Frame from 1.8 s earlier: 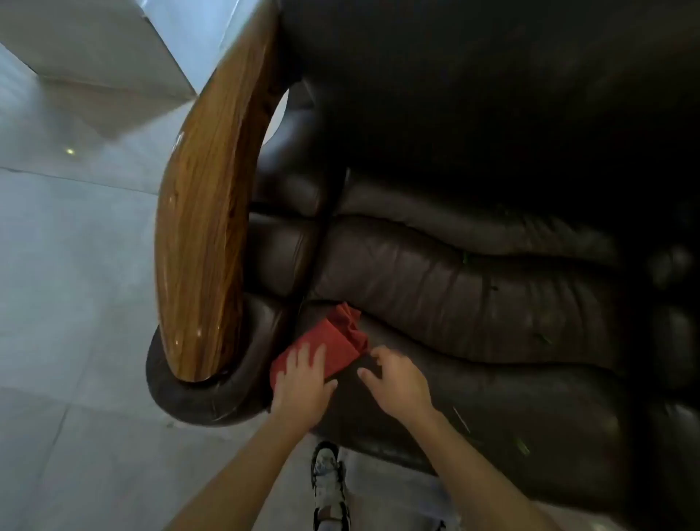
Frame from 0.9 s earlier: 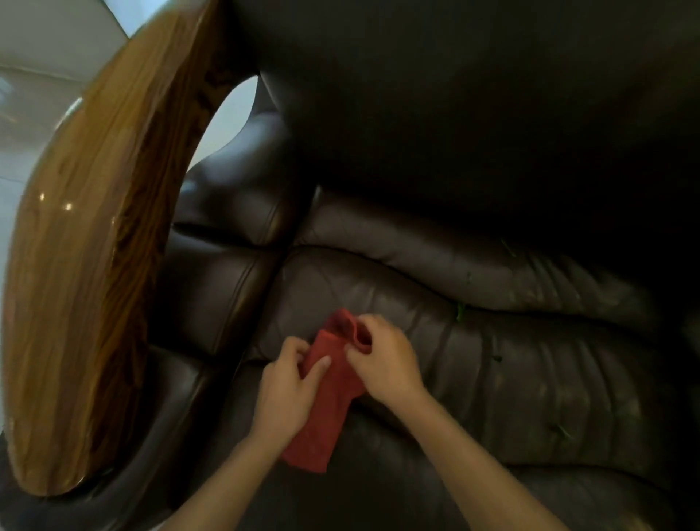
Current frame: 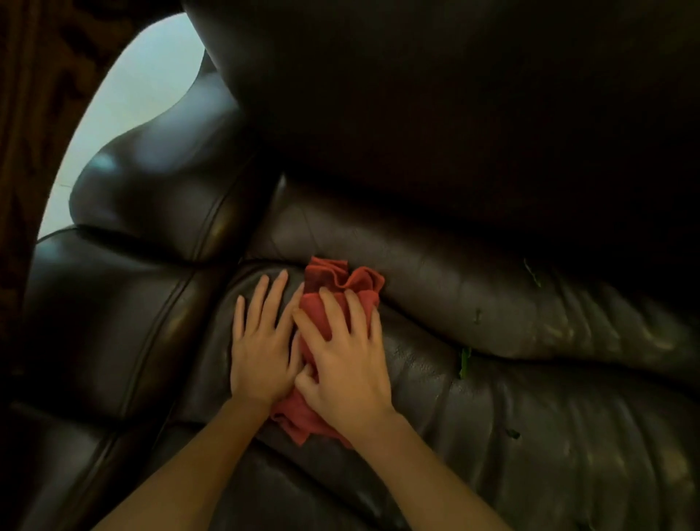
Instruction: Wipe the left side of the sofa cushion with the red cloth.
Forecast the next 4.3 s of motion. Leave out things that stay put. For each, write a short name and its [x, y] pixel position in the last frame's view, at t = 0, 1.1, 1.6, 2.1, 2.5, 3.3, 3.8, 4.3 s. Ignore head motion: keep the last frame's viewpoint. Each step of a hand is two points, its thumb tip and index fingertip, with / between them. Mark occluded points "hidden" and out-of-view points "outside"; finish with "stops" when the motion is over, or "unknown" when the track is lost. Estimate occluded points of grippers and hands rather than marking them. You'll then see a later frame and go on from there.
red cloth: [328, 345] [489, 344] [531, 334] [588, 366] [566, 359] [513, 387] [581, 350] [550, 441]
left hand: [300, 329]/[298, 286] [375, 345]/[370, 310] [372, 345]/[366, 307] [372, 346]/[364, 308] [375, 344]/[367, 307] [394, 360]/[375, 319] [393, 360]/[373, 317] [386, 358]/[371, 316]
right hand: [302, 365]/[298, 306] [478, 340]/[490, 279] [487, 331]/[532, 293] [580, 349]/[585, 284] [545, 364]/[519, 325] [511, 411]/[472, 362] [629, 374]/[589, 315] [572, 441]/[515, 413]

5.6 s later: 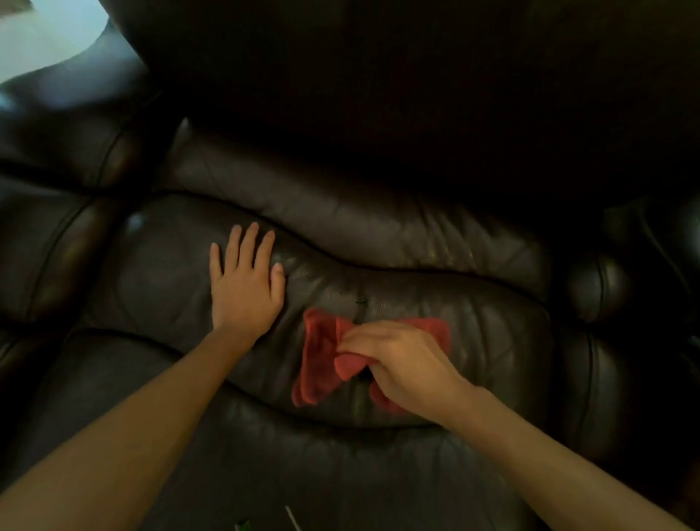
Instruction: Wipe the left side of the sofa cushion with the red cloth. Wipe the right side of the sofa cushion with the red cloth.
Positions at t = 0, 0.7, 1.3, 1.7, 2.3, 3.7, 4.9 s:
red cloth: [361, 356] [363, 280] [336, 377] [298, 326] [360, 424] [448, 444] [367, 512]
left hand: [277, 265]/[267, 236] [325, 298]/[348, 270] [301, 424]/[293, 383] [247, 396]/[276, 334] [314, 491]/[345, 435] [394, 451]/[397, 399] [305, 497]/[320, 474]
right hand: [377, 362]/[340, 350] [381, 316]/[364, 272] [335, 401]/[312, 379] [340, 350]/[297, 320] [399, 463]/[373, 433] [423, 463]/[413, 415] outside/[351, 478]

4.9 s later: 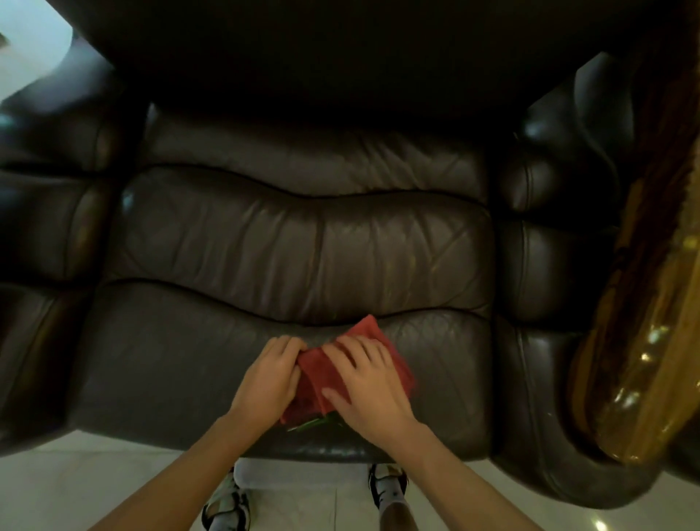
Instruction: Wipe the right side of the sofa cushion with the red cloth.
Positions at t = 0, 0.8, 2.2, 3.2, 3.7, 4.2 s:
red cloth: [341, 372] [334, 368] [352, 342] [371, 322] [391, 336] [303, 348]
left hand: [293, 369]/[303, 353] [252, 376]/[271, 345] [256, 362]/[265, 340] [234, 357]/[240, 331] [235, 359]/[243, 341] [231, 358]/[233, 329]
right hand: [325, 391]/[324, 348] [329, 393]/[316, 359] [335, 338]/[342, 319] [361, 334]/[390, 291] [354, 324]/[381, 311] [291, 340]/[283, 328]

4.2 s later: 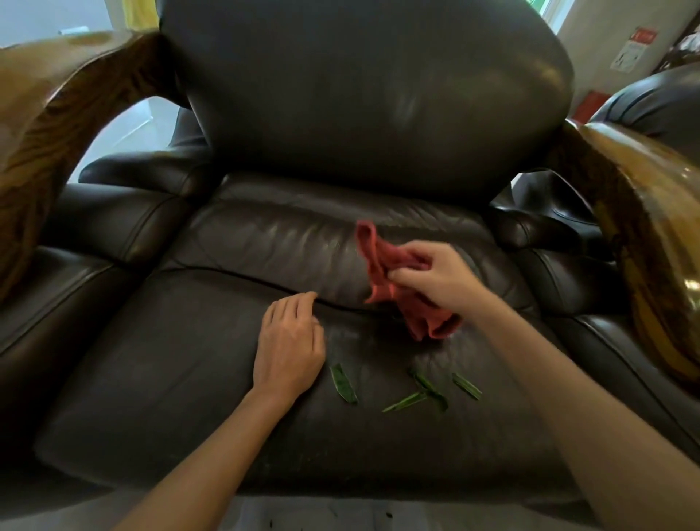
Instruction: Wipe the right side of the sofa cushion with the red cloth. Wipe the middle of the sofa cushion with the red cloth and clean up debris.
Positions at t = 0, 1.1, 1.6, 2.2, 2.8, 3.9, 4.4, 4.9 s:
red cloth: [402, 285] [453, 311] [386, 311] [364, 361] [359, 472] [380, 485] [435, 408] [354, 392]
left hand: [313, 319]/[312, 297] [307, 317]/[304, 288] [307, 319]/[306, 290] [320, 315]/[329, 304] [308, 400]/[323, 379] [316, 372]/[325, 339] [312, 373]/[326, 339] [299, 361]/[314, 337]
right hand: [390, 277]/[384, 262] [422, 307]/[430, 296] [375, 310]/[381, 287] [336, 379]/[334, 341] [358, 516]/[330, 465] [393, 525]/[381, 459] [425, 429]/[421, 390] [361, 413]/[352, 365]

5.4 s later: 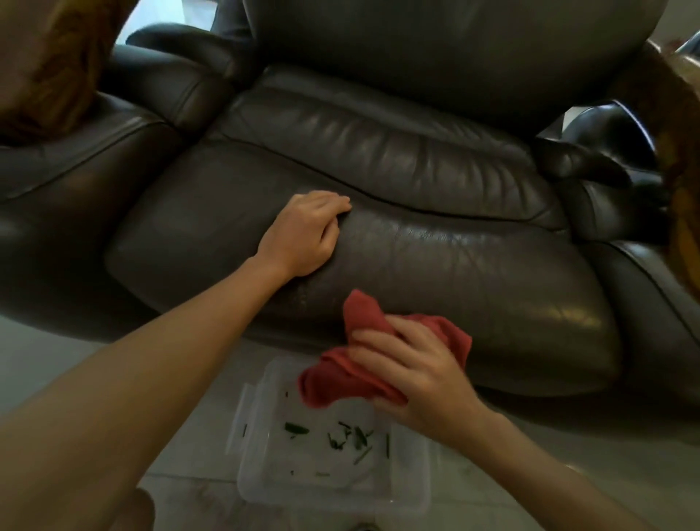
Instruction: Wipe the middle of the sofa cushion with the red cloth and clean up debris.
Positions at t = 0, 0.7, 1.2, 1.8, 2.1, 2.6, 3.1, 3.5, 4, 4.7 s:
red cloth: [372, 356] [380, 300] [455, 227] [479, 213] stops
left hand: [331, 220]/[346, 205] [335, 221]/[346, 208] [357, 207]/[363, 204] [398, 199]/[409, 196] [393, 198]/[402, 192] [397, 198]/[403, 195] [390, 197]/[392, 195] [386, 193]/[391, 195] [386, 196]/[399, 198] [399, 198]/[404, 195]
right hand: [365, 385]/[351, 345] [376, 327]/[373, 283] [444, 227]/[450, 202] [463, 200]/[474, 194] stops

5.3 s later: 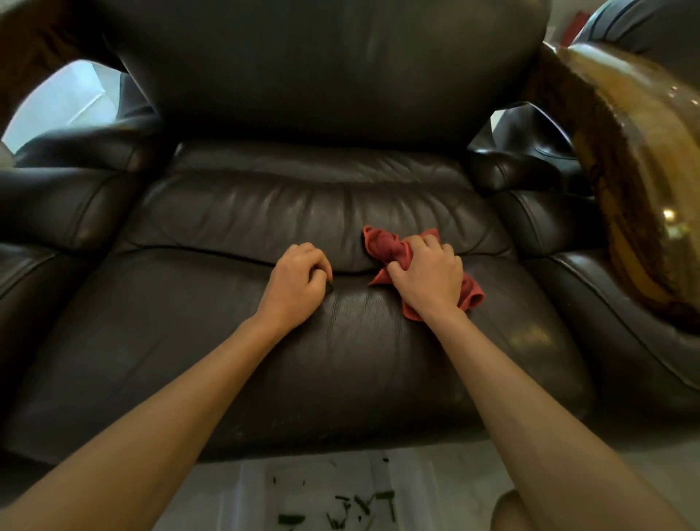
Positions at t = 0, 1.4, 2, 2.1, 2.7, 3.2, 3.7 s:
red cloth: [413, 267] [357, 381] [336, 333] [332, 371] [337, 530] outside outside
left hand: [313, 272]/[326, 279] [245, 323]/[254, 307] [251, 320]/[256, 295] [249, 318]/[256, 296] [259, 366]/[256, 326] [316, 516]/[321, 530] [316, 527]/[326, 505]
right hand: [394, 261]/[407, 247] [365, 391]/[334, 366] [327, 349]/[320, 305] [326, 402]/[314, 349] outside/[340, 495] outside/[317, 504] [361, 495]/[370, 466]

